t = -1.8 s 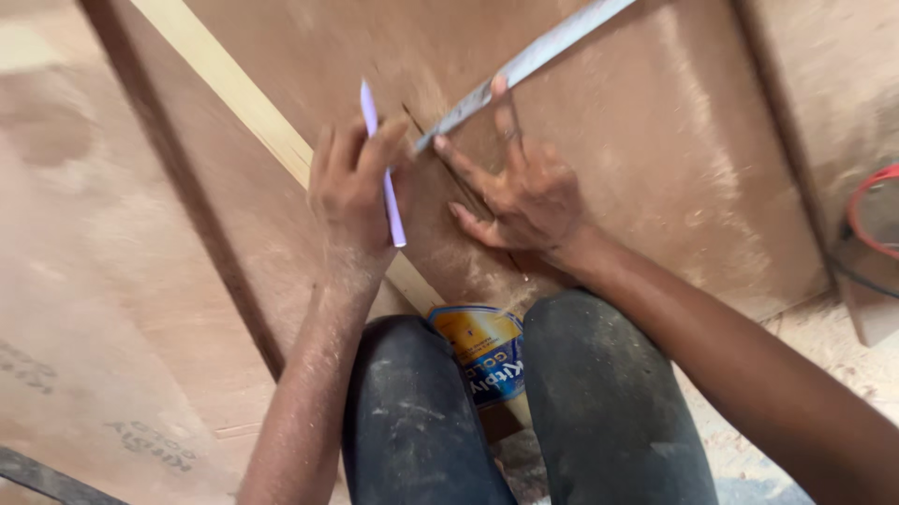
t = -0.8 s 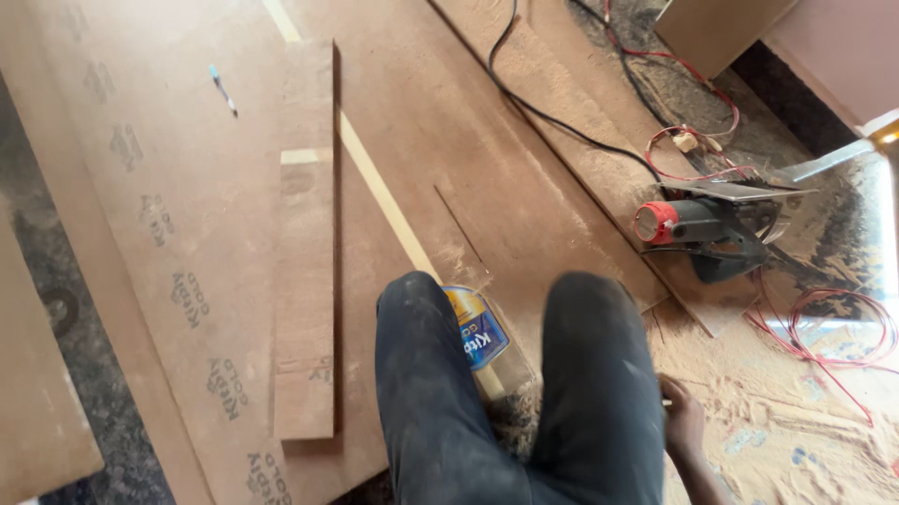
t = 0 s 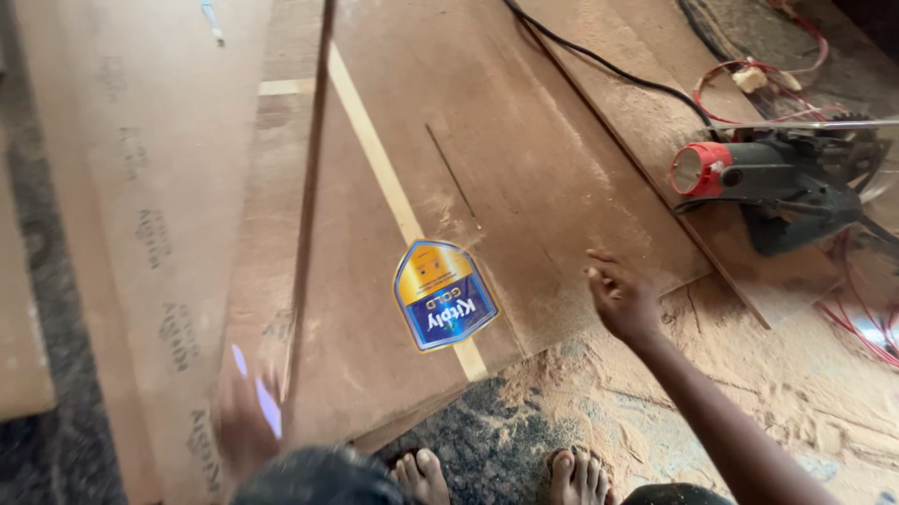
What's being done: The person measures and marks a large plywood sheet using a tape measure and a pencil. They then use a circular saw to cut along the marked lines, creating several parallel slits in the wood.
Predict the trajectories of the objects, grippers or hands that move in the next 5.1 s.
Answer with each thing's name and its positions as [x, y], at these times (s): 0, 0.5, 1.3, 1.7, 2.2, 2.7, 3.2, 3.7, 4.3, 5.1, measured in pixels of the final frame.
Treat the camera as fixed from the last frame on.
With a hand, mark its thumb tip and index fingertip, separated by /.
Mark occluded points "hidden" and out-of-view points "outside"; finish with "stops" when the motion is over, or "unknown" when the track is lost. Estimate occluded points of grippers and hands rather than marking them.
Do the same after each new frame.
purple pen: [260, 393] [236, 319] [378, 321] [321, 239] [363, 179] [367, 169] stops
long narrow plywood plank: [278, 189] [275, 183] [386, 192] [423, 211] [413, 204] [411, 194] [405, 193] stops
left hand: [287, 368]/[228, 360] [294, 316]/[230, 301] [413, 306]/[377, 307] [347, 234]/[329, 227] [395, 183]/[369, 164] [401, 175]/[375, 155] stops
right hand: [593, 271]/[587, 268] [595, 345]/[588, 342] [484, 371]/[486, 360] [566, 395]/[581, 385] [549, 389]/[565, 409] [554, 397]/[568, 422] [544, 394]/[558, 416] [536, 398]/[550, 421] [538, 404]/[557, 435] [539, 401]/[556, 431]

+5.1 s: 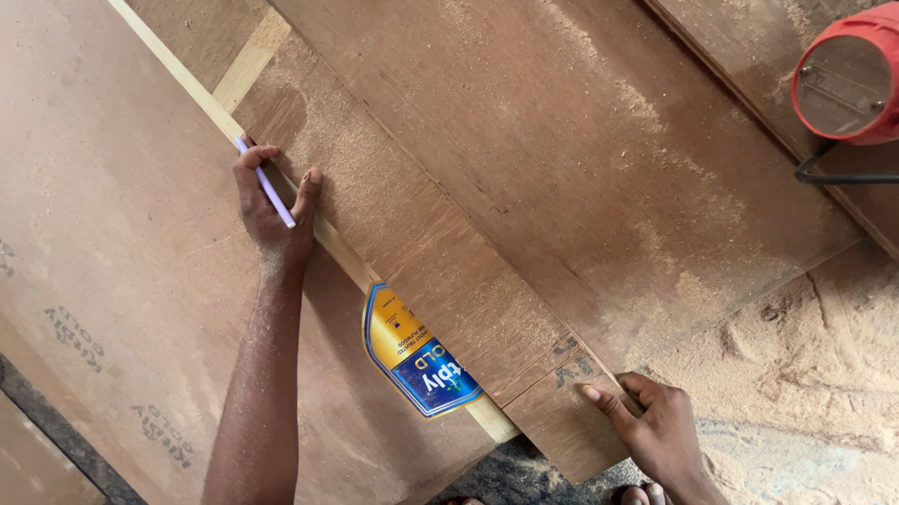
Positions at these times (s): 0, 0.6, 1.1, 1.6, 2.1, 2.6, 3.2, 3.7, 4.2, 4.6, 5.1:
purple pen: [265, 182] [262, 183] [258, 182] [259, 180] [262, 180] [264, 177] [284, 156] [250, 153] [216, 137] [201, 138] [220, 138]
long narrow plywood plank: [337, 182] [332, 180] [327, 180] [327, 179] [327, 180] [332, 177] [375, 156] [384, 152] [367, 156] stops
left hand: [318, 169]/[273, 154] [314, 169]/[271, 151] [309, 170]/[267, 153] [311, 167]/[268, 150] [314, 168]/[269, 146] [322, 171]/[273, 142] [342, 154]/[286, 121] [296, 134]/[257, 111] [248, 101]/[238, 97] [238, 108]/[226, 102] [263, 113]/[241, 96]
right hand: [590, 395]/[617, 424] [584, 397]/[610, 424] [578, 399]/[606, 426] [579, 399]/[603, 420] [582, 398]/[603, 416] [582, 393]/[604, 409] [603, 358]/[614, 351] [599, 356]/[612, 360] [593, 360]/[607, 368] [594, 362]/[604, 365] [593, 361]/[608, 376]

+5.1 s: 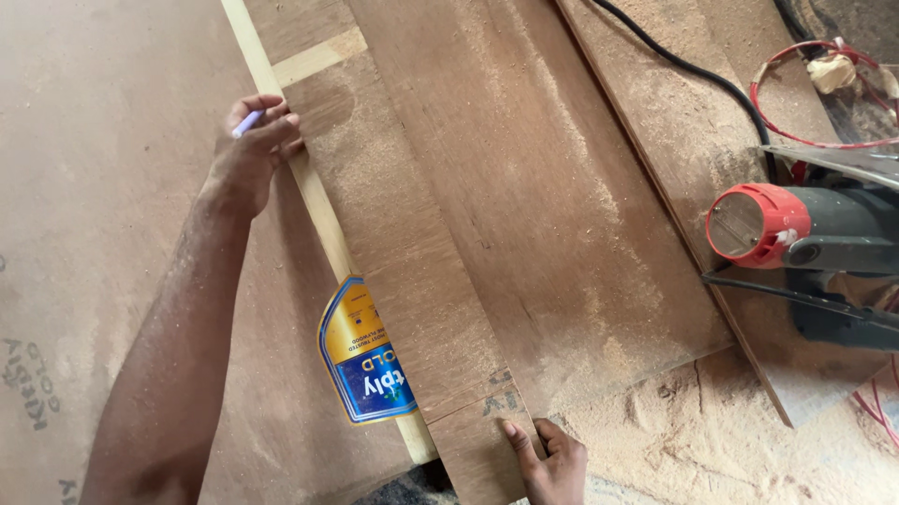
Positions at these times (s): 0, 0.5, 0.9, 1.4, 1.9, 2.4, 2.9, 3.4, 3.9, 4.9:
purple pen: [247, 123] [252, 140] [248, 131] [263, 140] [263, 145] [271, 143] [264, 128] [316, 110] [331, 127] [325, 118]
long narrow plywood plank: [369, 182] [362, 180] [359, 181] [355, 181] [349, 179] [349, 179] [351, 178] [360, 168] [364, 180] [360, 171]
left hand: [297, 118]/[279, 98] [302, 149]/[277, 102] [292, 130]/[276, 110] [311, 142]/[284, 116] [311, 150]/[282, 120] [311, 150]/[286, 119] [313, 156]/[275, 104] [332, 148]/[320, 91] [334, 150]/[324, 117] [332, 143]/[319, 102]
right hand: [507, 422]/[516, 441] [502, 426]/[513, 448] [499, 427]/[513, 447] [496, 430]/[520, 467] [496, 437]/[514, 472] [495, 436]/[510, 467] [506, 434]/[529, 448] [474, 317]/[512, 316] [475, 329]/[507, 326] [479, 327]/[509, 323]

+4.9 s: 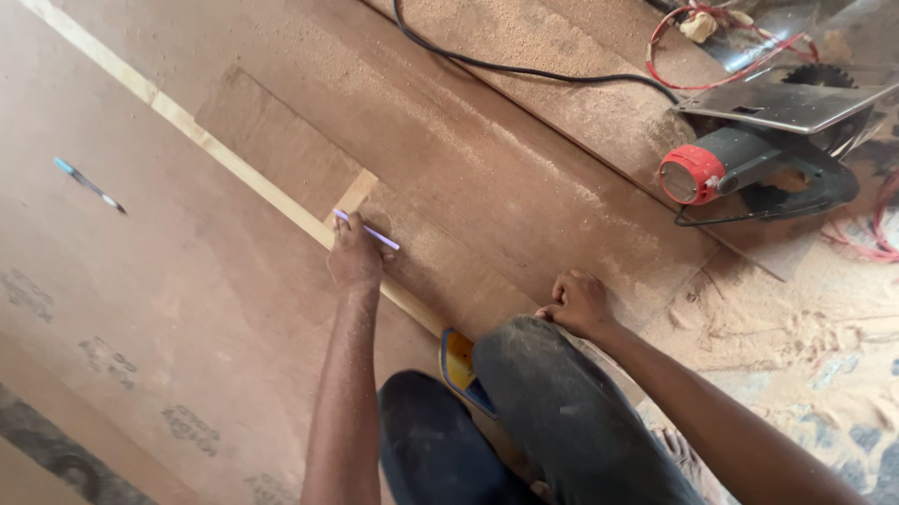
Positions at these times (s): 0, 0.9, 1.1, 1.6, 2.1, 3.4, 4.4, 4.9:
purple pen: [367, 230] [441, 365] [478, 378] [373, 360] [241, 320] [231, 330] [412, 410] outside
long narrow plywood plank: [407, 252] [433, 257] [456, 293] [391, 309] [258, 251] [165, 223] [172, 262] [172, 262]
left hand: [378, 243]/[359, 222] [451, 352]/[428, 340] [492, 367]/[466, 358] [390, 341]/[364, 351] [260, 304]/[220, 314] [220, 322]/[204, 322] [400, 388]/[387, 380] outside
right hand: [541, 314]/[561, 301] [612, 357]/[622, 362] [600, 371]/[603, 375] [516, 397]/[529, 400] [653, 337]/[650, 339] [525, 196]/[529, 162] [539, 194]/[538, 156] unknown

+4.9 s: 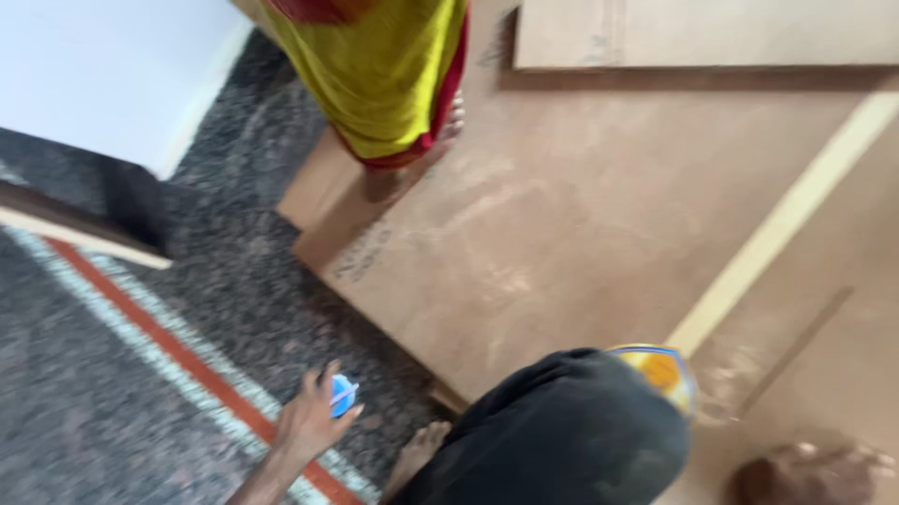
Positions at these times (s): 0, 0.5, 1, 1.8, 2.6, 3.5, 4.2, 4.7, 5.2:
purple pen: [341, 394] [418, 385] [625, 394] [515, 341] [583, 197] [557, 204] [554, 210] [551, 215] [485, 99]
blue and white tape measure: [339, 396] [437, 371] [638, 441] [576, 433] [733, 318] [696, 257] outside outside outside
left hand: [351, 407]/[333, 359] [445, 378]/[433, 327] [615, 419]/[637, 402] [525, 351]/[518, 346] [576, 206]/[570, 195] [556, 211]/[551, 194] [546, 219]/[542, 198] [548, 203]/[540, 187] [495, 98]/[462, 75]

